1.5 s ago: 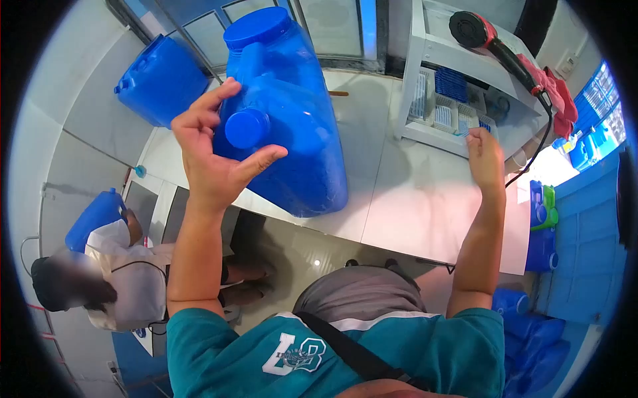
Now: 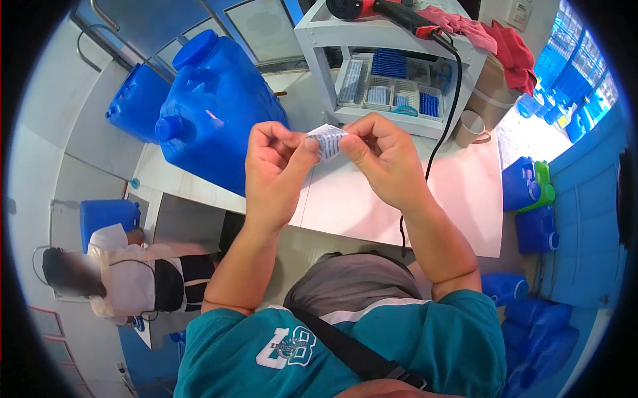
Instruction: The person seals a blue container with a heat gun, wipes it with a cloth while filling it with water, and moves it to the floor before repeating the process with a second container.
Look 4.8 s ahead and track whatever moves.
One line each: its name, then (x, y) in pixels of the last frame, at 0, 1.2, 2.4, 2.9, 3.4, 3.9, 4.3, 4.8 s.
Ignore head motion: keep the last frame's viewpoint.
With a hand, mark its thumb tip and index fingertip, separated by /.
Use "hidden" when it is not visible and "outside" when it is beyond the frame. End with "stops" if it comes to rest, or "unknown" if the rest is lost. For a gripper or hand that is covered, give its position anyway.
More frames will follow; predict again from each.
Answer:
printed plastic shrink seal: (327, 141) (166, 128) (166, 129) (164, 129) (160, 130) (165, 128) (170, 124) (152, 142)
red and black heat gun: (379, 8) (374, 2) (351, 120) (316, 118) (324, 121) (324, 118) (355, 30) outside
left hand: (311, 145)/(298, 128) (157, 130)/(149, 118) (175, 150)/(159, 107) (177, 142)/(158, 103) (172, 143)/(152, 106) (170, 143)/(157, 111) (168, 137)/(152, 109) (172, 97)/(179, 85)
right hand: (342, 143)/(346, 145) (381, 16)/(398, 11) (359, 183)/(343, 149) (316, 182)/(301, 145) (325, 179)/(312, 142) (323, 175)/(314, 141) (365, 47)/(337, 49) (363, 8)/outside

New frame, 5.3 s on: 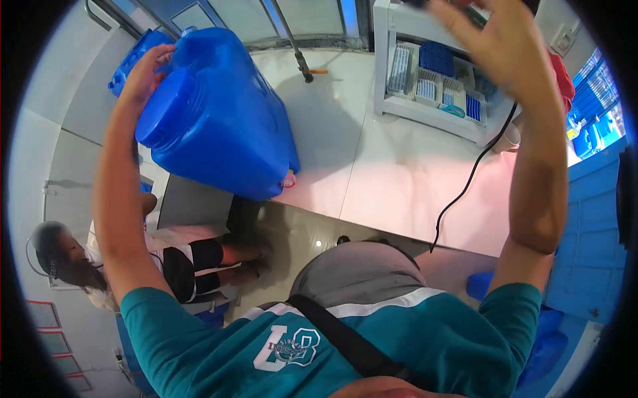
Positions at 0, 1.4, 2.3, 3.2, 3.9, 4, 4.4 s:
large blue water container: (221, 117) (223, 72) (245, 80) stops
large round blue lid: (165, 106) (407, 147) (346, 117) (360, 133) (360, 168) stops
printed plastic shrink seal: (189, 33) (309, 116) hidden hidden hidden hidden hidden
left hand: (171, 55)/(179, 49) (310, 115)/(315, 93) (138, 62)/(171, 47) (271, 150)/(278, 156) (302, 135)/(307, 139) (242, 126)/(236, 121) (217, 96)/(202, 72)
right hand: (446, 16)/outside (395, 169)/(420, 125) (341, 116)/(347, 109) (357, 146)/(361, 122) (361, 180)/(361, 156) (348, 163)/(350, 138) (291, 69)/(287, 68)

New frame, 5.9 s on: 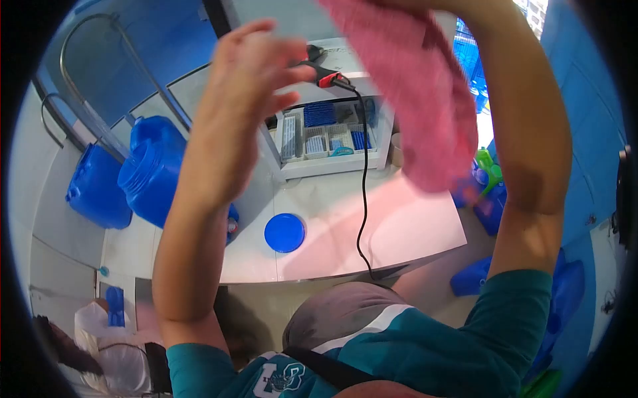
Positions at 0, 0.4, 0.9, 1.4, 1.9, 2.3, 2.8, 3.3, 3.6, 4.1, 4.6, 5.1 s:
pink cloth: (419, 90) (330, 168) (258, 184) (264, 249) (272, 302) (277, 323) (276, 281) (276, 298) (288, 269) (333, 287) (365, 267) (409, 310)
left hand: (308, 54)/(293, 30) (220, 150)/(232, 133) (144, 172)/(160, 158) (128, 239)/(174, 225) (218, 313)/(228, 308) (224, 339)/(221, 326) (242, 288)/(251, 283) (248, 289)/(252, 275) (298, 299)/(273, 275) (315, 291)/(356, 293) (378, 278)/(402, 267) (410, 302)/(430, 318)
right hand: outside (390, 107)/(380, 97) (354, 132)/(349, 125) (372, 222)/(336, 201) (320, 295)/(320, 272) (335, 335)/(334, 317) (284, 284)/(285, 282) (296, 292)/(295, 277) (286, 275)/(288, 261) (338, 262)/(333, 258) (381, 277)/(403, 271) (430, 282)/(439, 290)

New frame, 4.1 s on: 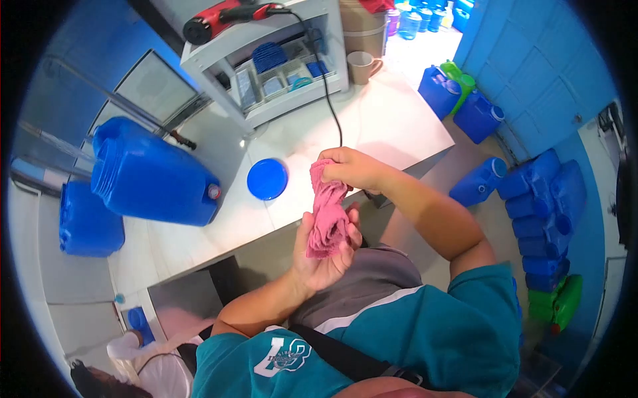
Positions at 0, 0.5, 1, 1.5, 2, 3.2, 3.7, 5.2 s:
pink cloth: (327, 211) (356, 170) (418, 200) (410, 118) (437, 95) (410, 107) (317, 109) (170, 145)
left hand: (306, 213)/(351, 205) (362, 166)/(386, 150) (409, 187)/(437, 205) (410, 129)/(403, 100) (426, 93)/(427, 108) (407, 117)/(403, 101) (273, 106)/(302, 103) (77, 198)/(77, 188)
right hand: (323, 180)/(318, 179) (370, 176)/(391, 163) (424, 162)/(436, 163) (415, 128)/(413, 118) (426, 111)/(441, 95) (420, 113)/(418, 103) (358, 105)/(363, 98) (171, 149)/(160, 129)

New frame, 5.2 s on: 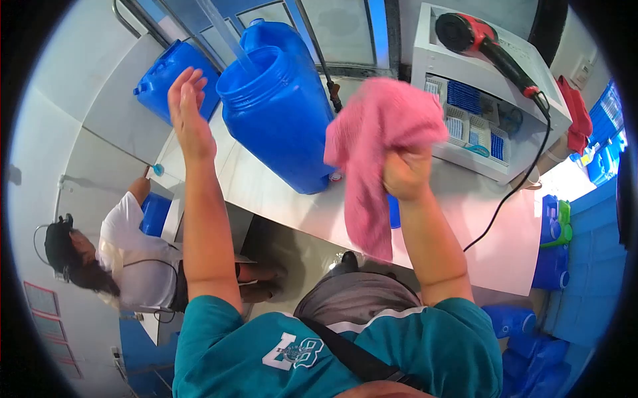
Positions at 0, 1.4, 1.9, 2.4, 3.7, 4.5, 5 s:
pink cloth: (377, 144) (325, 62) (275, 31) (336, 86) (292, 116) (319, 108) (318, 172)
left hand: (189, 85)/(196, 71) (223, 67)/(244, 64) (223, 65)/(245, 62) (226, 65)/(249, 62) (223, 66)/(240, 63) (214, 61)/(249, 63) (209, 65)/(245, 65)
right hand: (378, 154)/(375, 110) (307, 33)/(307, 32) (252, 38)/(253, 38) (305, 54)/(296, 49) (285, 128)/(288, 106) (287, 148)/(272, 119) (308, 184)/(298, 166)

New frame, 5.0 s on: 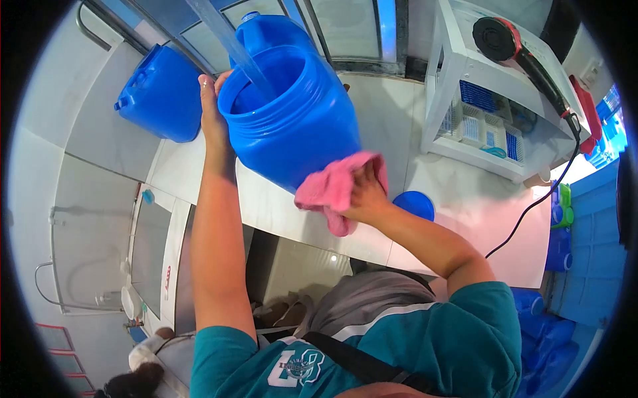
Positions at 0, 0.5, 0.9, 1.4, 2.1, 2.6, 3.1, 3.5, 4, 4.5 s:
large blue water container: (291, 111) (297, 112) (286, 104) (289, 112) (290, 111) (271, 106) (285, 105) (269, 117) (278, 119) (264, 105)
printed plastic shrink seal: (250, 17) (255, 15) (251, 13) (246, 20) (241, 17) (236, 20) hidden hidden hidden hidden
pink cloth: (337, 189) (372, 120) (372, 162) (304, 41) (350, 78) (332, 143) (354, 91) (330, 109) (302, 177) (286, 207)
left hand: (198, 75)/(244, 71) (201, 74)/(241, 71) (198, 81)/(243, 75) (202, 81)/(246, 72) (215, 80)/(244, 73) (202, 87)/(235, 81) (207, 80)/(233, 74) (200, 83)/(227, 77) (204, 91)/(235, 80) (235, 185)/(234, 179)
right hand: (327, 203)/(314, 184) (301, 79)/(295, 76) (328, 146)/(324, 136) (277, 34)/(284, 40) (308, 60)/(297, 62) (322, 65)/(309, 65) (312, 60)/(307, 47) (305, 59)/(297, 46) (290, 209)/(272, 191) (267, 257)/(229, 216)

